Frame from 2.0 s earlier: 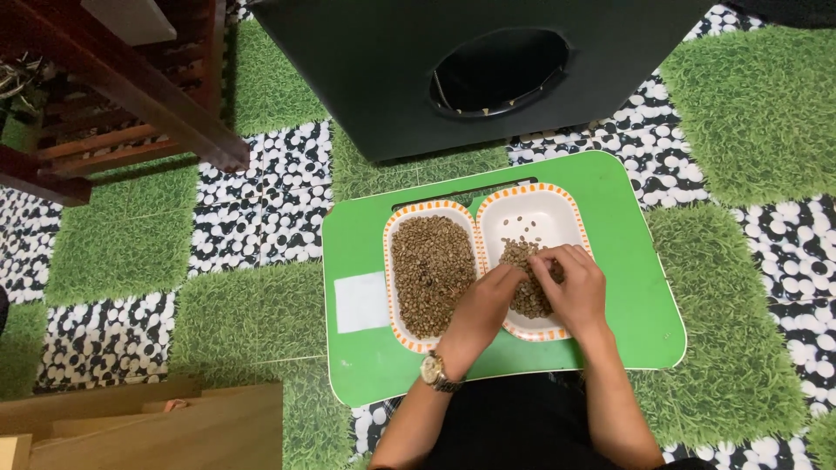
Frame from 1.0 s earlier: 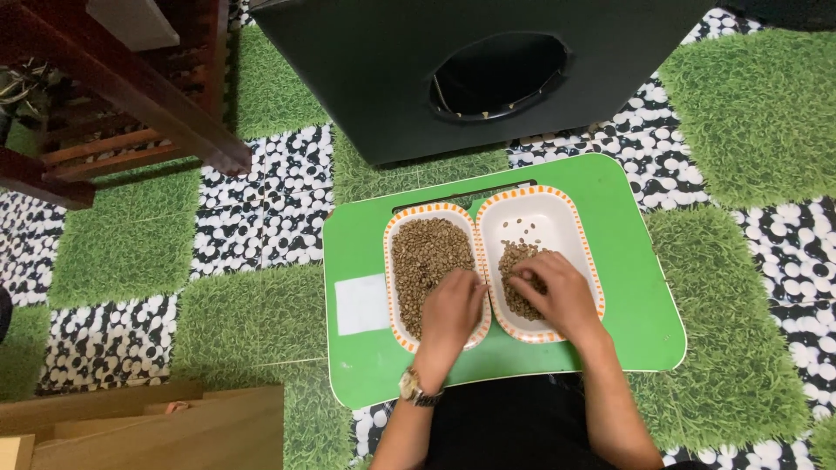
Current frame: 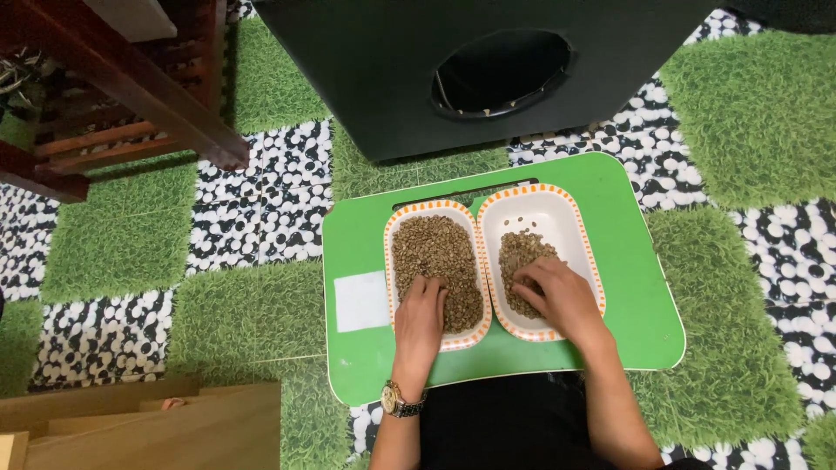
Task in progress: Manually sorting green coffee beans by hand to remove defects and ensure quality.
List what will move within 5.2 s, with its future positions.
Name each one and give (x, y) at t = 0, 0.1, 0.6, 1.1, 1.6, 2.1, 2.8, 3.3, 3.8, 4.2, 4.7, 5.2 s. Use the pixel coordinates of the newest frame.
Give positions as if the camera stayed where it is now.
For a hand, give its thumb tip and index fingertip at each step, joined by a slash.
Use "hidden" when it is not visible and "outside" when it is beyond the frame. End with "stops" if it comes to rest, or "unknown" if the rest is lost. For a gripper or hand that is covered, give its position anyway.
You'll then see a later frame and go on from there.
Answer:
left hand: (445, 290)/(447, 289) (445, 291)/(448, 291) (444, 303)/(444, 295) (437, 311)/(436, 303) (429, 324)/(424, 312) (429, 322)/(428, 316) (451, 313)/(451, 318) (550, 308)/(537, 309) (484, 315)/(472, 317) (445, 326)/(436, 319) (444, 319)/(441, 319) (445, 317)/(444, 312)
right hand: (517, 289)/(518, 281) (518, 287)/(518, 273) (516, 288)/(514, 267) (466, 309)/(468, 295) (446, 308)/(448, 302) (445, 311)/(448, 307) (508, 298)/(513, 293) (570, 276)/(577, 286) (528, 291)/(531, 290) (459, 323)/(461, 301) (455, 317)/(455, 308) (461, 313)/(459, 304)

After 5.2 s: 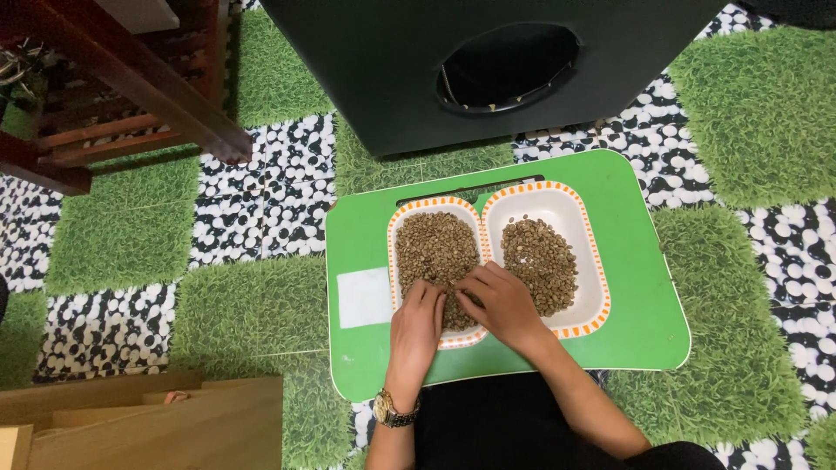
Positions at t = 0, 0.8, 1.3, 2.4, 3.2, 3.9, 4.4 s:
green coffee bean: hidden hidden hidden hidden (440, 268) (440, 266) (474, 255)
left hand: (443, 300)/(443, 294) (495, 293)/(498, 288) (520, 287)/(516, 268) (447, 300)/(444, 303) (436, 277)/(442, 269) (427, 272)/(436, 263) (436, 275)/(441, 260)
right hand: (460, 296)/(458, 287) (537, 260)/(534, 255) (543, 258)/(540, 249) (455, 290)/(460, 290) (446, 272)/(442, 263) (448, 268)/(441, 263) (480, 261)/(474, 254)

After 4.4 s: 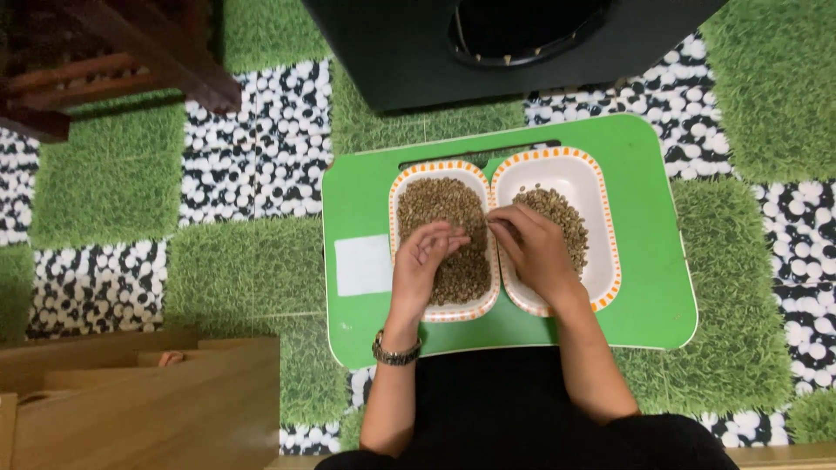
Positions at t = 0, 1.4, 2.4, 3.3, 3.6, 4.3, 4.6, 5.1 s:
green coffee bean: (486, 219) (557, 202) hidden hidden hidden hidden hidden hidden
small handful of green coffee beans: (436, 251) (444, 259) (447, 261) (456, 266) (464, 266) (465, 267) (466, 267) hidden
left hand: (443, 239)/(449, 223) (435, 241)/(447, 229) (416, 247)/(455, 218) (452, 251)/(459, 225) (463, 258)/(467, 228) (473, 265)/(476, 228) (469, 263)/(476, 226) (464, 265)/(473, 225)
right hand: (492, 226)/(487, 218) (565, 207)/(562, 201) (454, 269)/(453, 257) (521, 227)/(528, 219) (470, 261)/(466, 251) (477, 261)/(478, 257) (528, 220)/(531, 215) (466, 265)/(467, 256)

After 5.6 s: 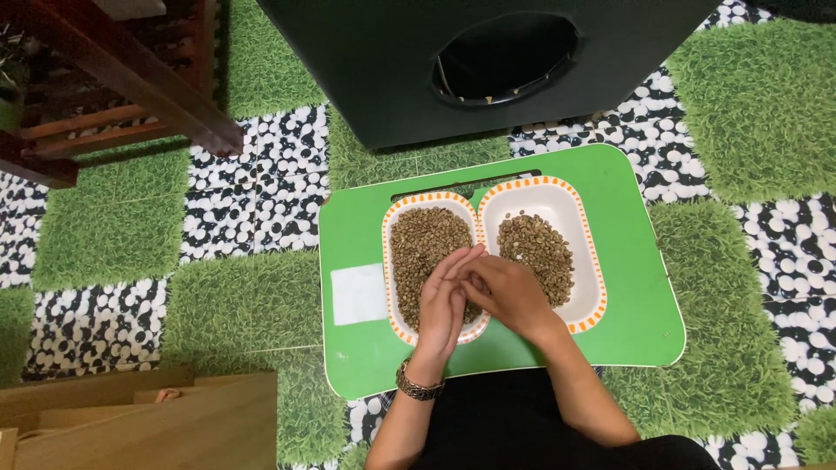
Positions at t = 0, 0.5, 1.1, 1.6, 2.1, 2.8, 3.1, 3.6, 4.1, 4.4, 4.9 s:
left hand: (460, 285)/(469, 248) (464, 279)/(475, 246) (463, 283)/(470, 247) (462, 281)/(471, 246) (461, 278)/(477, 250) (450, 273)/(432, 255) (445, 270)/(440, 267) (444, 271)/(447, 277) (460, 279)/(466, 279) (462, 281)/(468, 283) (456, 279)/(461, 286)
right hand: (465, 284)/(464, 279) (489, 275)/(486, 261) (465, 287)/(465, 280) (507, 257)/(512, 250) (461, 286)/(460, 271) (525, 247)/(529, 239) (510, 254)/(510, 248) (492, 267)/(493, 259) (470, 283)/(461, 271) (470, 285)/(463, 280) (465, 287)/(462, 285)

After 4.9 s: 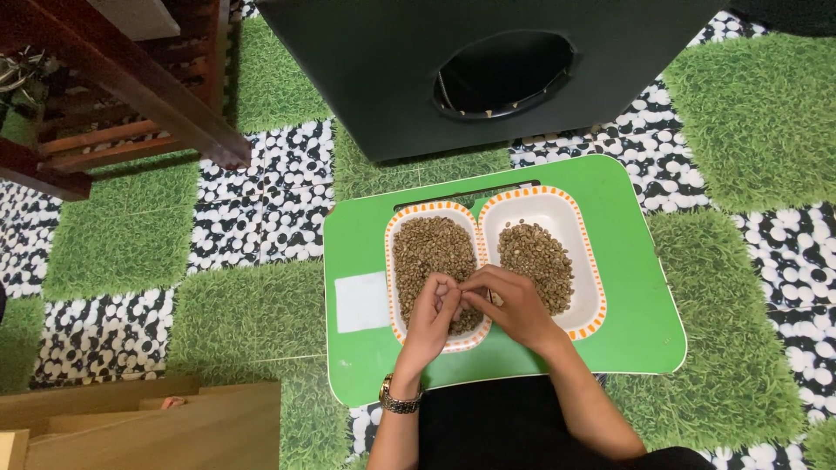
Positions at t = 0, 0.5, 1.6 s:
green coffee bean: (460, 287) (478, 272) hidden
left hand: (455, 288)/(460, 295) (462, 293)/(466, 284) (452, 281)/(442, 272)
right hand: (464, 296)/(461, 294) (482, 276)/(482, 275) (511, 262)/(516, 261)

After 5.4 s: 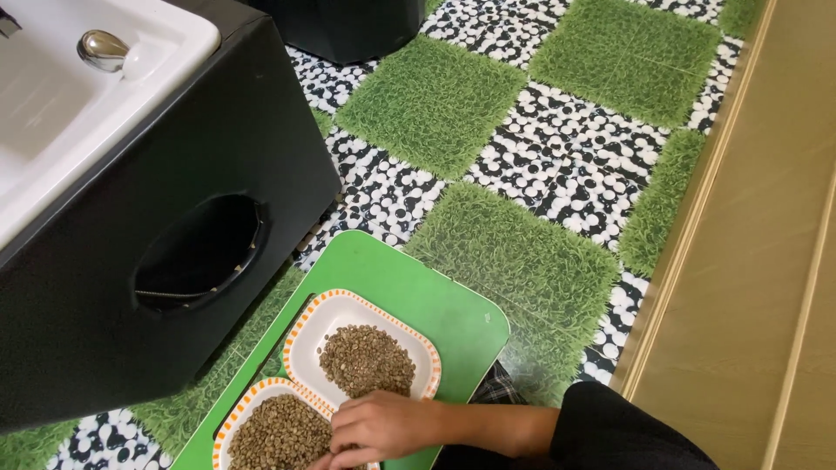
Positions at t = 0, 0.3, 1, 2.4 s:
right hand: (339, 463)/(343, 449) (344, 466)/(349, 458) (380, 398)/(377, 395) (380, 371)/(385, 367)

